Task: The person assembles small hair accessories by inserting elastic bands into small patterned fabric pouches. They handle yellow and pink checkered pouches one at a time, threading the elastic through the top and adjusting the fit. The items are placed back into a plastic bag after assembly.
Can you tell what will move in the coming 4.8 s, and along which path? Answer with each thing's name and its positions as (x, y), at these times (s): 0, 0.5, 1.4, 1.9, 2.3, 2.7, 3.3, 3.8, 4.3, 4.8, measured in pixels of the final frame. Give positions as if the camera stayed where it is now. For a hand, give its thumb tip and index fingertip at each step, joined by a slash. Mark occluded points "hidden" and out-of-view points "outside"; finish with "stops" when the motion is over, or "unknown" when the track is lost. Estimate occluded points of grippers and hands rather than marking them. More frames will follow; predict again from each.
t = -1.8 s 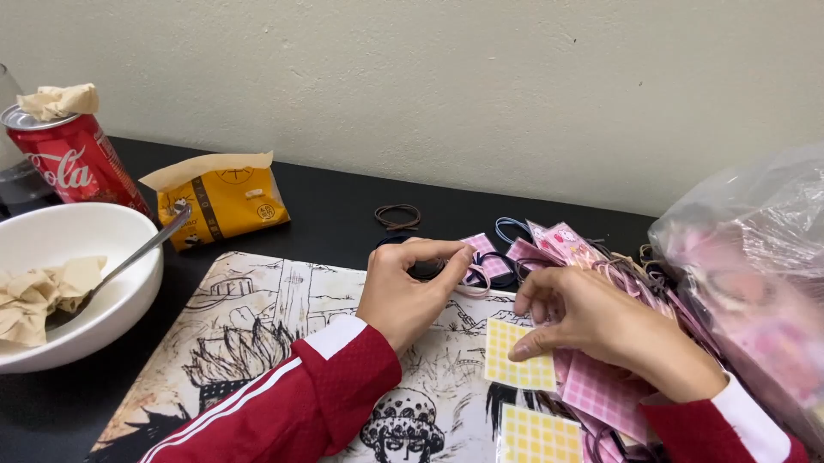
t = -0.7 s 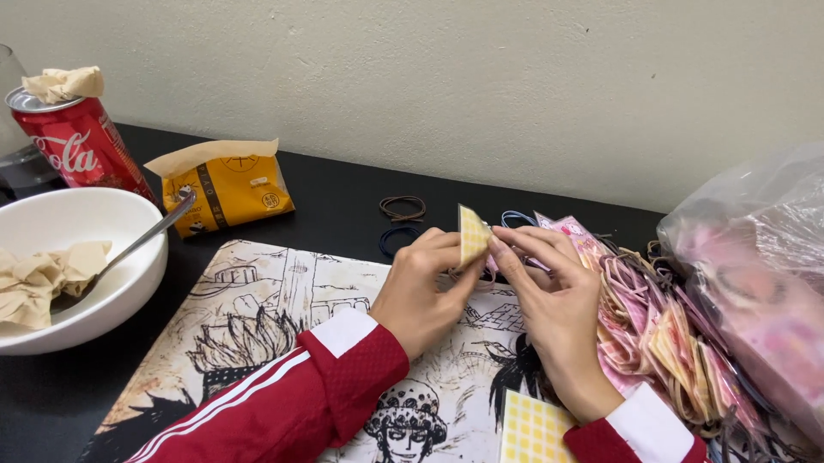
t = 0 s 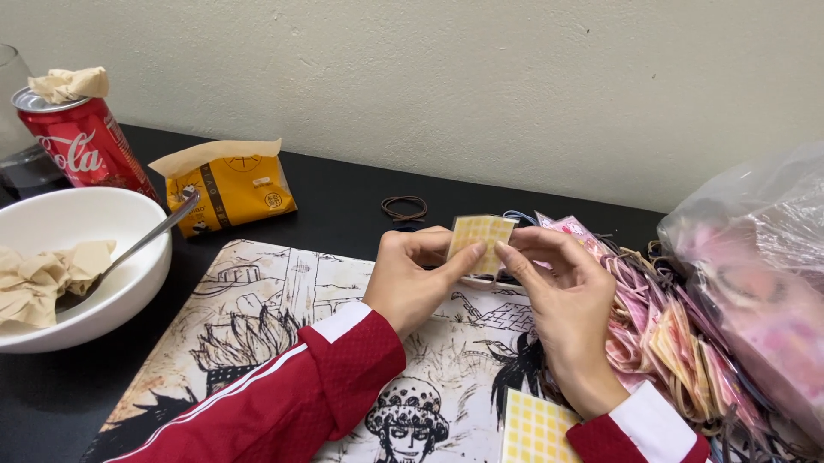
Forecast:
yellow checkered pouch: (479, 244) (482, 236) (499, 252) (489, 253) (487, 252) (476, 235) (423, 233) (419, 236) (444, 253) (451, 248)
pink elastic hair tie: (480, 275) (480, 275) (480, 275) (480, 275) (480, 275) (480, 275) (455, 273) (481, 264) (486, 260) (519, 246)
left hand: (485, 250)/(491, 241) (494, 256)/(505, 234) (498, 270)/(508, 260) (470, 245)/(485, 229) (452, 246)/(476, 231) (462, 238)/(468, 205) (445, 222)/(445, 217) (449, 235)/(439, 218) (468, 260)/(469, 241) (494, 269)/(485, 256)
right hand: (494, 249)/(517, 228) (491, 249)/(499, 234) (502, 256)/(508, 242) (521, 244)/(527, 231) (532, 244)/(539, 229) (523, 246)/(527, 232) (461, 299)/(461, 282) (496, 246)/(479, 250) (473, 277)/(471, 248) (502, 256)/(506, 237)

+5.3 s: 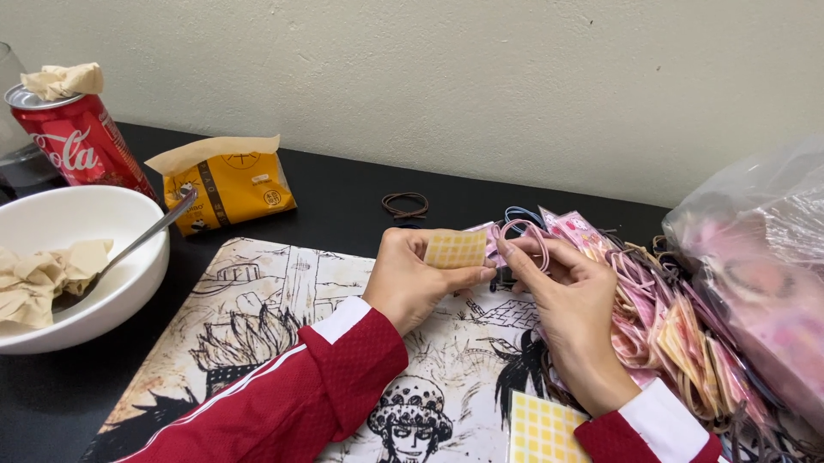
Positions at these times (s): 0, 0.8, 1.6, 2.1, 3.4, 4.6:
yellow checkered pouch: (456, 250) (456, 254) (446, 244) (457, 254) (479, 245) (458, 226)
left hand: (499, 276)/(485, 241) (498, 262)/(493, 240) (502, 271)/(488, 251) (513, 290)/(494, 235) (495, 246)/(487, 232) (465, 209)/(465, 216)
right hand: (497, 248)/(509, 240) (496, 246)/(507, 242) (491, 251)/(505, 245) (493, 257)/(502, 244) (494, 244)/(483, 246) (482, 257)/(491, 224)

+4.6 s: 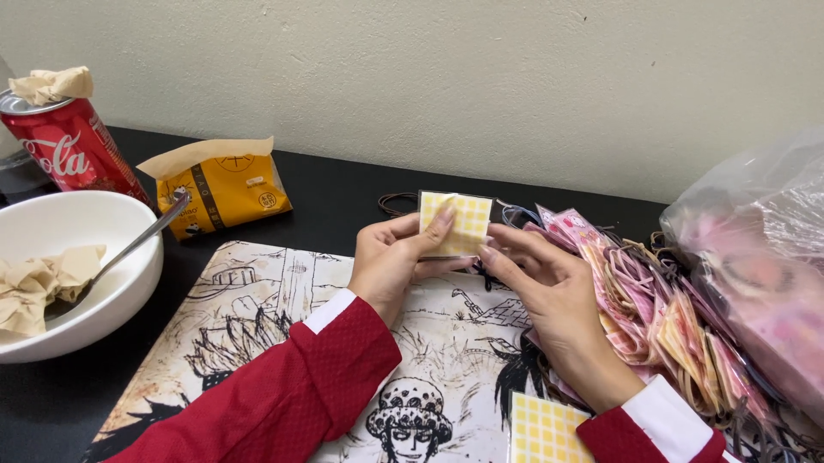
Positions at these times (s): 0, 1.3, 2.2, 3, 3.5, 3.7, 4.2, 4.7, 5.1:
yellow checkered pouch: (455, 225) (476, 263) (486, 265) (480, 258) (478, 259) (478, 257) (480, 252) stops
left hand: (460, 208)/(461, 215) (469, 238)/(472, 226) (491, 274)/(487, 233) (480, 245)/(477, 235) (474, 232)/(477, 229) (467, 228)/(474, 225) (484, 258)/(481, 236) stops
right hand: (479, 256)/(487, 222) (527, 234)/(509, 242) (514, 241)/(514, 230) (526, 233)/(514, 230) (529, 233)/(519, 229) (526, 237)/(520, 232) (526, 237)/(523, 229) (522, 242)/(522, 228) (520, 241)/(523, 229)

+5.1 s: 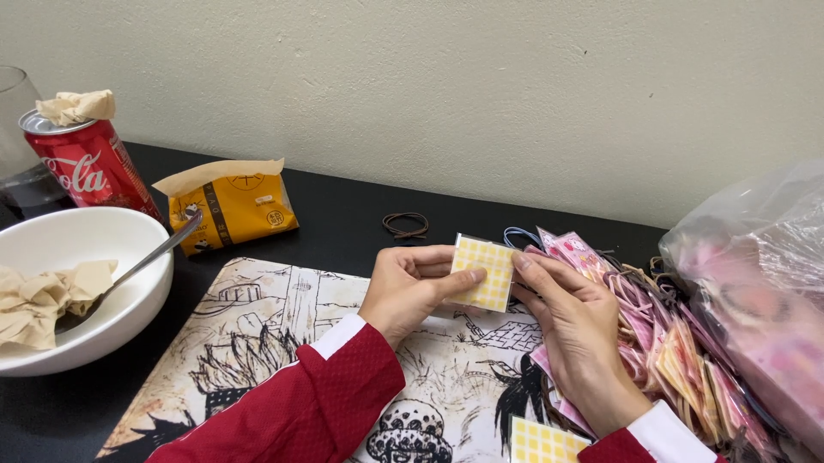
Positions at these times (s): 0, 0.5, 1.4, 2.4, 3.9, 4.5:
yellow checkered pouch: (482, 273) (480, 273) (479, 269) (471, 277) (765, 303) (765, 303)
clear plastic bag of pouches: (756, 284) (756, 284) (756, 284) (756, 284) outside (763, 294)
left hand: (484, 278)/(484, 257) (483, 274)/(482, 254) (474, 250)/(475, 250) (464, 248)/(472, 241) (487, 325)/(490, 292) (483, 301)/(510, 289)
right hand: (522, 265)/(524, 253) (521, 264)/(521, 253) (513, 268)/(513, 255) (504, 268)/(500, 262) outside (502, 277)/(498, 262)

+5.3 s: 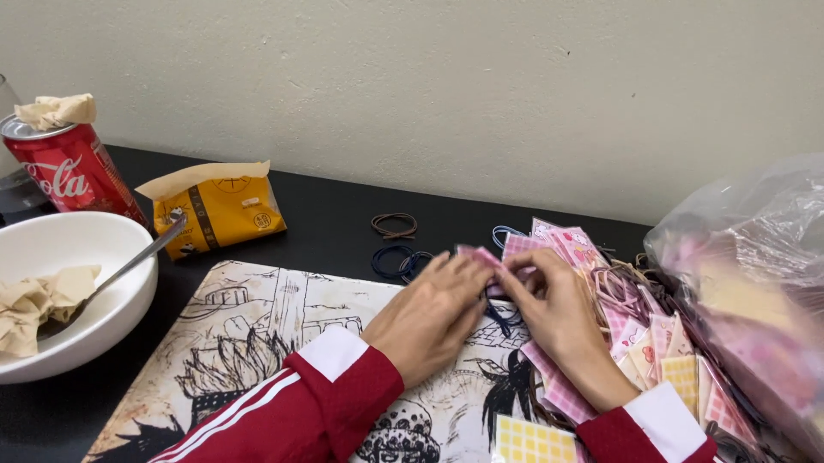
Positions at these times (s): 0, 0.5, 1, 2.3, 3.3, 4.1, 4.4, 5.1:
pink checkered pouch: (480, 260) (465, 254) (467, 268) (479, 269) (446, 253) (415, 247) (418, 252) (445, 262)
navy elastic hair tie with bow: (502, 313) (502, 313) (502, 313) (502, 313) (502, 313) (475, 358) (466, 346) (444, 301)
left hand: (484, 308)/(497, 267) (474, 264)/(477, 260) (487, 284)/(495, 278) (455, 277)/(467, 257) (441, 243)/(451, 238) (443, 252)/(428, 236) (447, 254)/(434, 242) (452, 282)/(457, 253)
right hand: (505, 282)/(501, 273) (495, 264)/(507, 241) (481, 269)/(483, 258) (504, 264)/(509, 251) (499, 268)/(498, 255) (475, 349)/(481, 337) (472, 337)/(472, 334) (452, 298)/(454, 273)

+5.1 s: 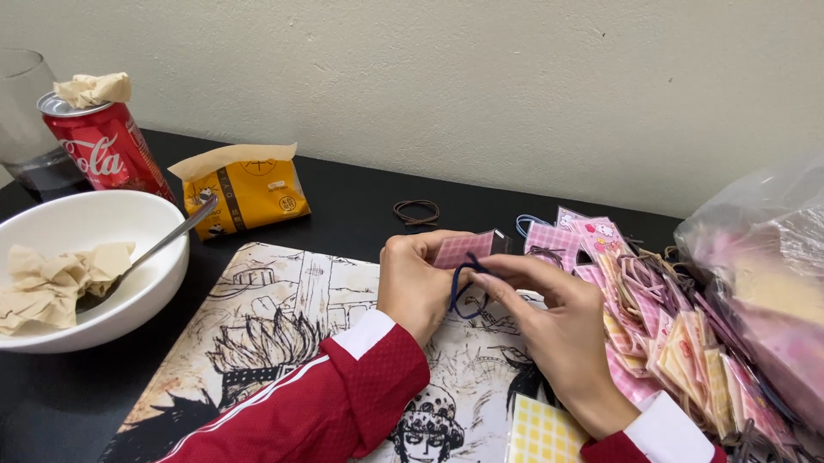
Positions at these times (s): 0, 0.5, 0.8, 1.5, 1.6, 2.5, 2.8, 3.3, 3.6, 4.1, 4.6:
pink checkered pouch: (465, 251) (470, 253) (477, 257) (478, 256) (477, 255) (471, 253) (462, 252) (489, 248) (487, 256) stops
navy elastic hair tie with bow: (469, 288) (488, 275) (497, 265) (496, 262) (497, 262) (515, 266) (512, 259) (535, 252) (523, 266) (528, 261) (528, 274)
left hand: (475, 270)/(481, 241) (488, 256)/(491, 237) (497, 260)/(498, 234) (511, 265)/(499, 234) (511, 265)/(500, 235) (509, 284)/(499, 246) (509, 269)/(501, 241) (510, 258)/(500, 236) (510, 257)/(502, 241) stops
right hand: (478, 285)/(480, 259) (493, 266)/(504, 250) (506, 254)/(518, 240) (499, 257)/(516, 236) (501, 257)/(515, 240) (502, 260)/(508, 250) (549, 232)/(502, 263) (520, 246)/(515, 245) (509, 245)/(498, 265) (512, 249)/(509, 262) (519, 242)/(504, 253)

